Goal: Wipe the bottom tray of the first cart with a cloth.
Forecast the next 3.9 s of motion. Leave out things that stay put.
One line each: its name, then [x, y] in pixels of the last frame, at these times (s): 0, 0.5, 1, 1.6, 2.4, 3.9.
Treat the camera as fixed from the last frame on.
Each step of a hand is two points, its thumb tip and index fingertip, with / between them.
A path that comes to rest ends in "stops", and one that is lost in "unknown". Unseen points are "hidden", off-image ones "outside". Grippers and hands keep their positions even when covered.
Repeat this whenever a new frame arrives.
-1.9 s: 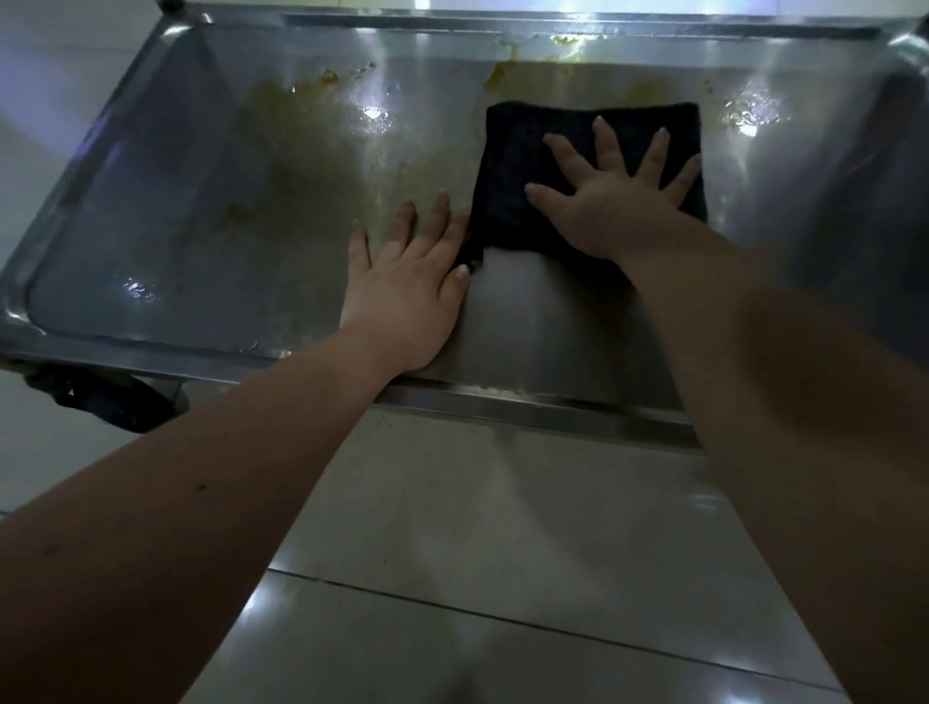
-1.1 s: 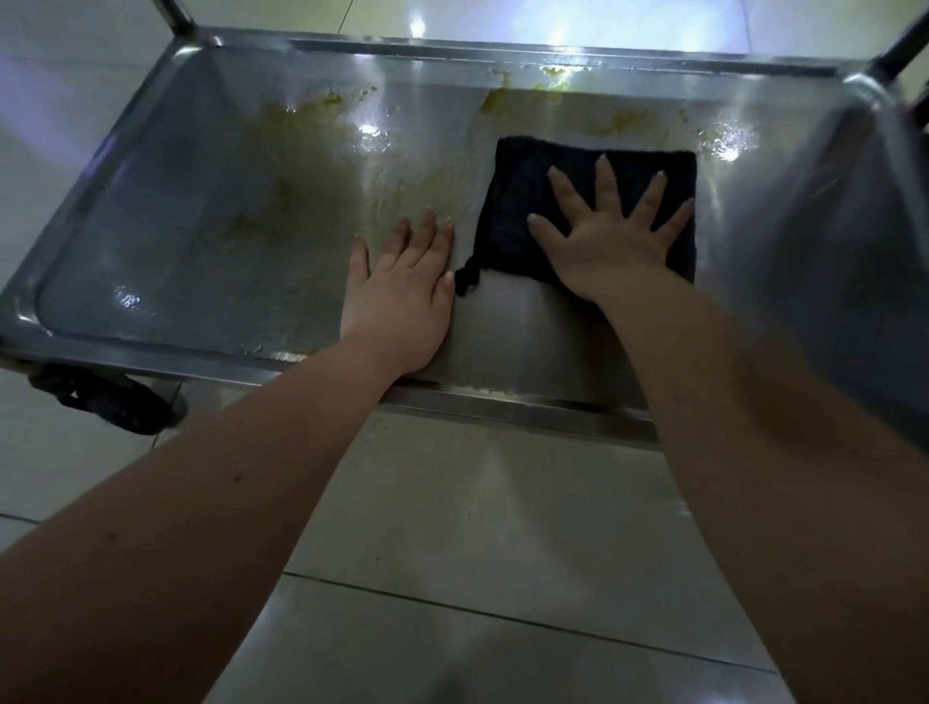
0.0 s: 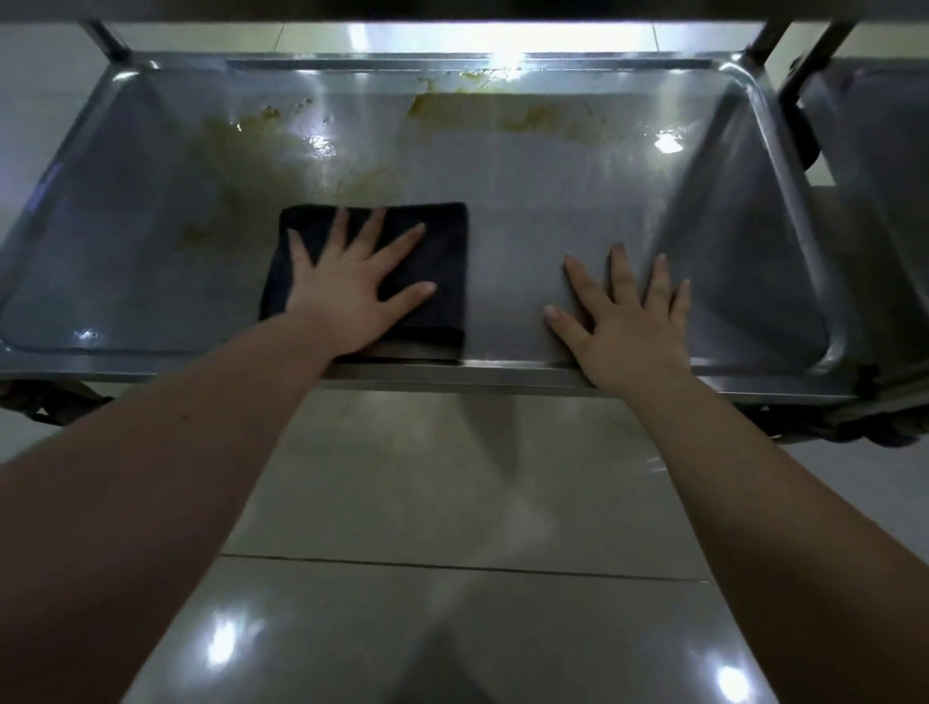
dark folded cleaning cloth: [370, 279] [408, 311] [345, 311] [350, 202] [364, 177] [288, 301]
left hand: [432, 285]/[419, 226] [479, 335]/[463, 257] [431, 321]/[403, 252] [428, 211]/[406, 155] [440, 181]/[413, 132] [370, 326]/[348, 249]
right hand: [551, 307]/[570, 254] [552, 311]/[576, 257] [447, 273]/[455, 220] [448, 276]/[450, 225] [450, 271]/[468, 215] [367, 242]/[381, 197]

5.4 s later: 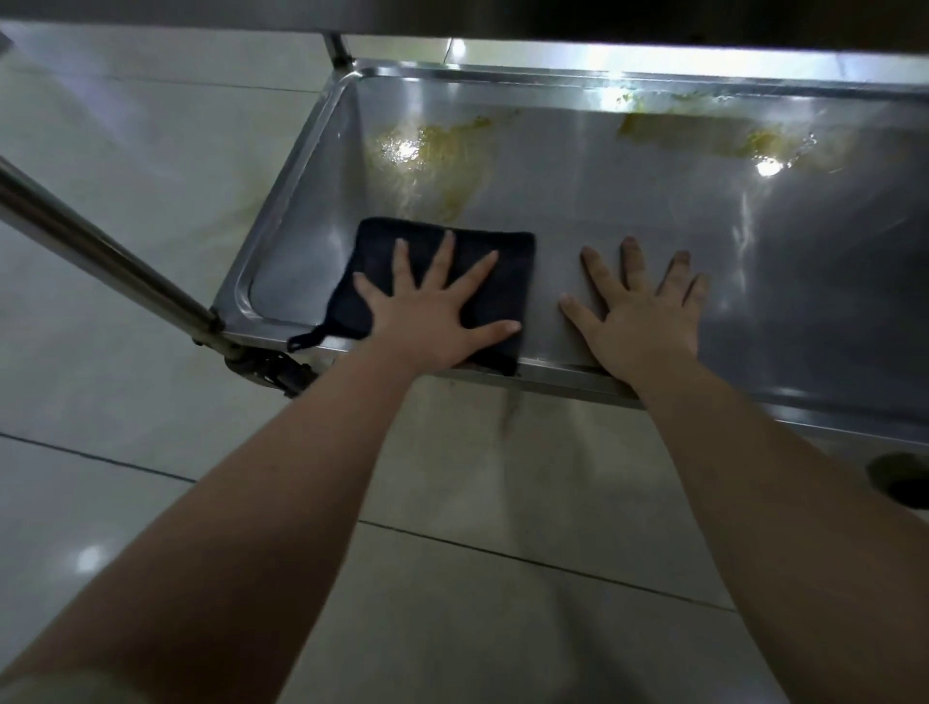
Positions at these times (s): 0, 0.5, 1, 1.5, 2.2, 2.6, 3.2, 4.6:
dark folded cleaning cloth: [433, 295] [351, 286] [360, 251] [371, 209] [443, 234] [444, 240] [511, 228] [641, 265]
left hand: [513, 326]/[488, 252] [426, 310]/[403, 244] [435, 269]/[407, 208] [443, 232]/[420, 173] [516, 248]/[493, 189] [519, 261]/[497, 202] [589, 238]/[565, 185] [740, 292]/[703, 227]
right hand: [564, 297]/[592, 244] [561, 292]/[591, 243] [503, 277]/[519, 228] [502, 275]/[519, 226] [551, 271]/[581, 224] [549, 269]/[580, 221] [617, 285]/[649, 231] [761, 298]/[766, 266]

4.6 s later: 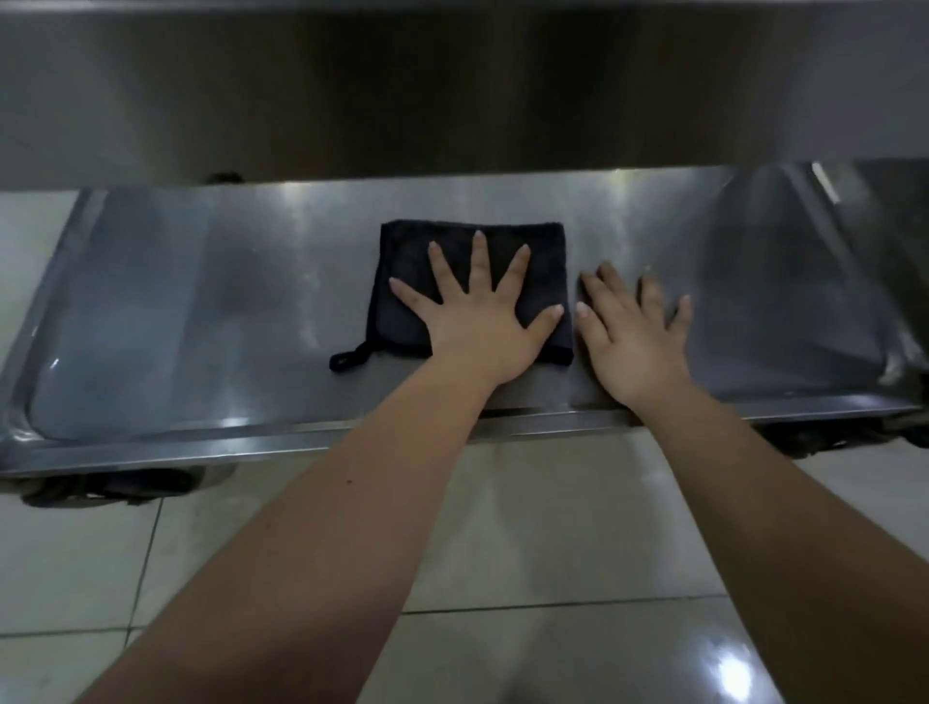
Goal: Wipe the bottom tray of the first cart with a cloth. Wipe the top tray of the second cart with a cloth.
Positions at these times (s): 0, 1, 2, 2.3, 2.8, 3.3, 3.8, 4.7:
dark folded cleaning cloth: [470, 290] [506, 408] hidden hidden hidden hidden hidden hidden
left hand: [560, 305]/[521, 244] [396, 403]/[370, 393] unknown
right hand: [582, 305]/[586, 271] [661, 400]/[629, 363] unknown

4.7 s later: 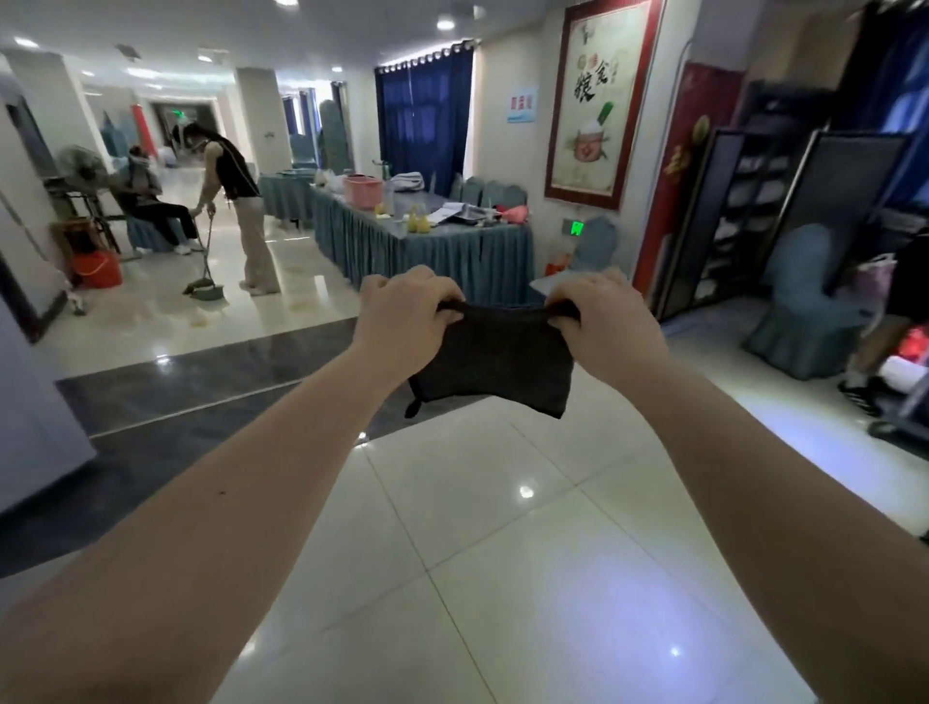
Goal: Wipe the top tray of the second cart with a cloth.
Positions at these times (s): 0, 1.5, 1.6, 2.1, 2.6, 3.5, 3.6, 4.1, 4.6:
dark folded cleaning cloth: [493, 356] outside outside [873, 565] outside outside outside outside outside
left hand: [455, 302]/[459, 293] outside outside [910, 552]/[911, 566] outside outside outside outside outside
right hand: [556, 310]/[551, 301] outside outside [859, 589]/[878, 590] outside outside outside outside outside

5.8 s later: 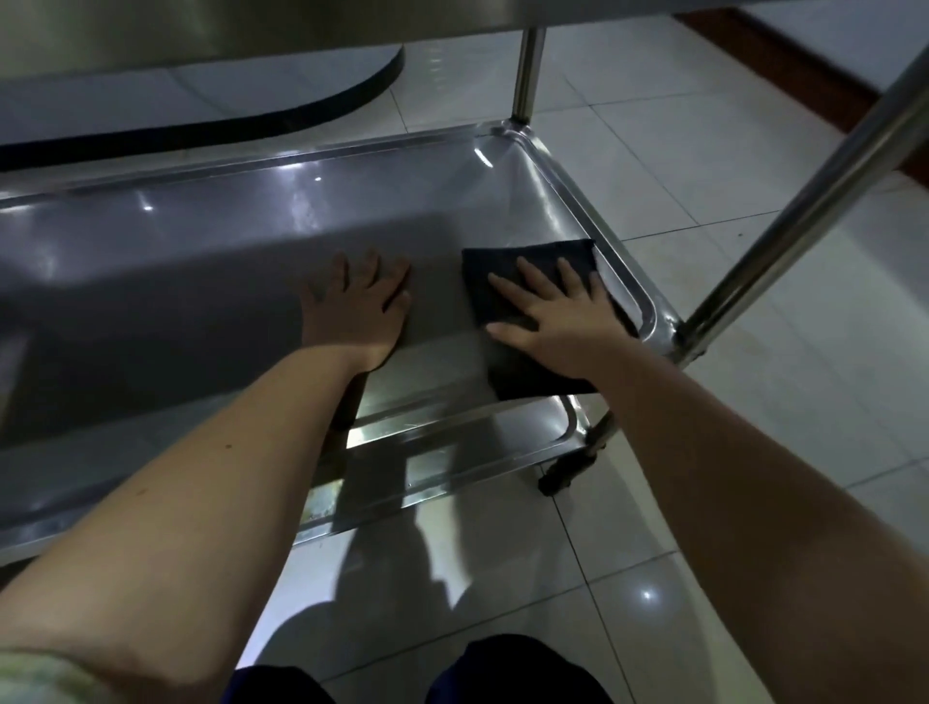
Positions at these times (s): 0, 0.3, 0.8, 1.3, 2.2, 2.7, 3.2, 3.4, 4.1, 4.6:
dark folded cleaning cloth: [544, 318] [604, 305] [357, 359] [479, 324] [400, 343] [497, 322] [141, 368] [144, 364] [92, 401] outside
left hand: [402, 290]/[402, 255] [376, 285]/[382, 254] [249, 333]/[251, 289] [251, 332]/[257, 291] [121, 376]/[139, 332] [115, 376]/[132, 331] outside [156, 331]/[164, 288] [171, 372]/[160, 322] outside
right hand: [494, 324]/[496, 271] [547, 304]/[556, 258] [285, 382]/[293, 320] [411, 331]/[428, 278] [326, 354]/[352, 297] [428, 331]/[463, 283] [34, 382]/[69, 317] [234, 328]/[251, 289] [247, 357]/[251, 313] [210, 371]/[242, 318]

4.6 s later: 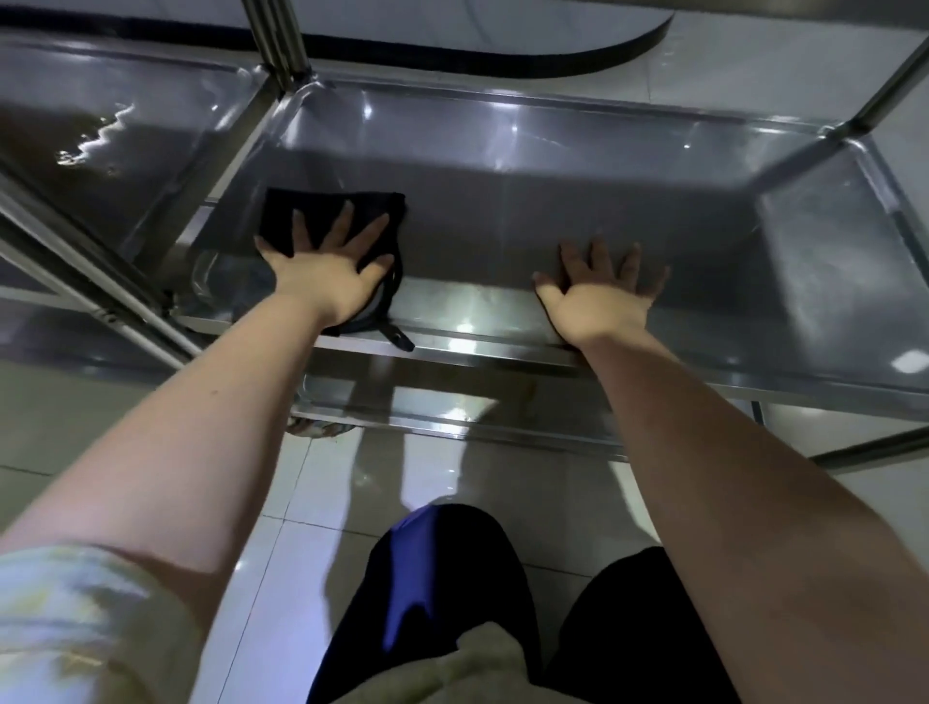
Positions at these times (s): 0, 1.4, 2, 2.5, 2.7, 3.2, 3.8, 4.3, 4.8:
dark folded cleaning cloth: [322, 263] [297, 221] [249, 278] [479, 289] [575, 288] [582, 286] [568, 285] [903, 334] [605, 327]
left hand: [388, 258]/[383, 218] [356, 219]/[348, 180] [314, 281]/[310, 237] [546, 296]/[540, 250] [640, 299]/[635, 254] [498, 260]/[497, 222] [501, 264]/[501, 227] [528, 281]/[523, 237] [503, 263]/[506, 240]
right hand: [536, 273]/[562, 239] [438, 297]/[449, 246] [441, 292]/[456, 243] [616, 270]/[616, 246] [658, 258]/[658, 233] [528, 284]/[545, 240] [511, 288]/[528, 242] [828, 318]/[862, 285] [556, 306]/[560, 258]

